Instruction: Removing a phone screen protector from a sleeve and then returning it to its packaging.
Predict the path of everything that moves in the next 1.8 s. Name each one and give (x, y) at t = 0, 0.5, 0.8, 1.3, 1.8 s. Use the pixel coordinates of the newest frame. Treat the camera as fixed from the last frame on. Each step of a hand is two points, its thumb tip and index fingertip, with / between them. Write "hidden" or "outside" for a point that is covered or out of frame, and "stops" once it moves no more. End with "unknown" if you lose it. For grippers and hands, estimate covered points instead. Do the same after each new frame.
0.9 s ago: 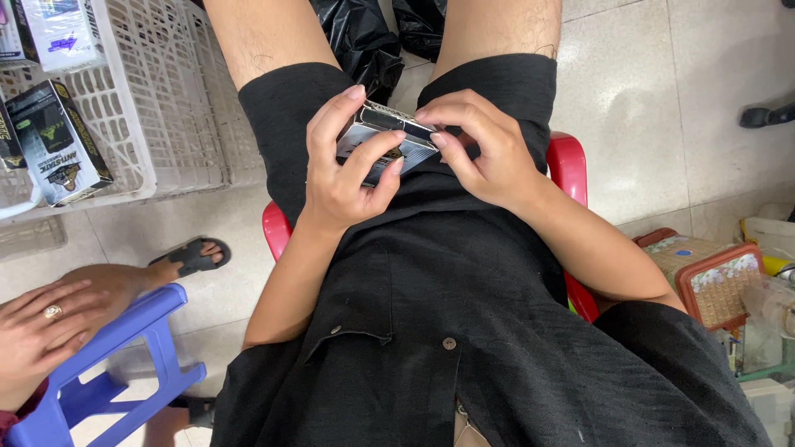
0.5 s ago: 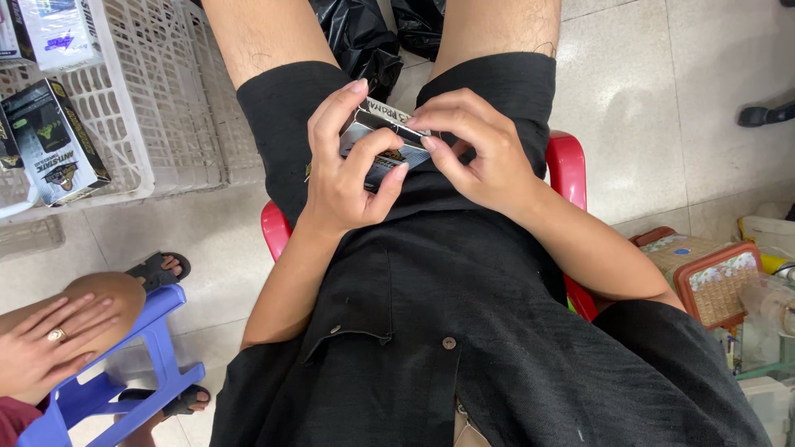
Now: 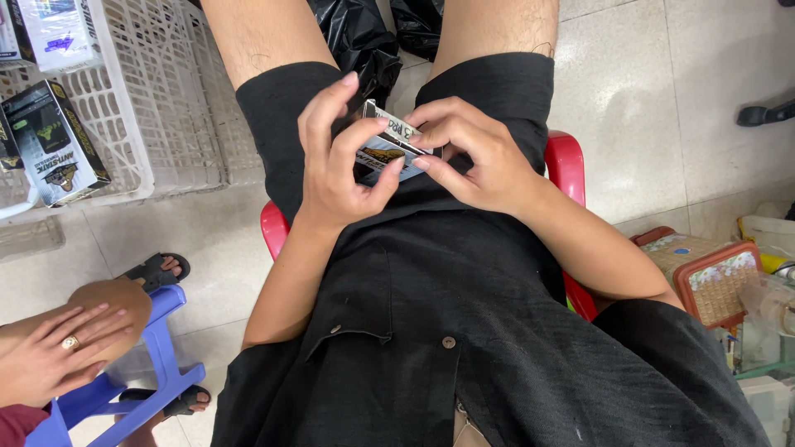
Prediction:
screen protector box: (389, 147) (381, 152) (361, 168) (446, 40) outside
left hand: (401, 157)/(378, 119) (364, 141)/(340, 104) (370, 120)/(405, 99) outside outside
right hand: (415, 162)/(419, 144) (420, 176)/(414, 128) (446, 194)/(429, 142) (497, 57)/(496, 36) outside

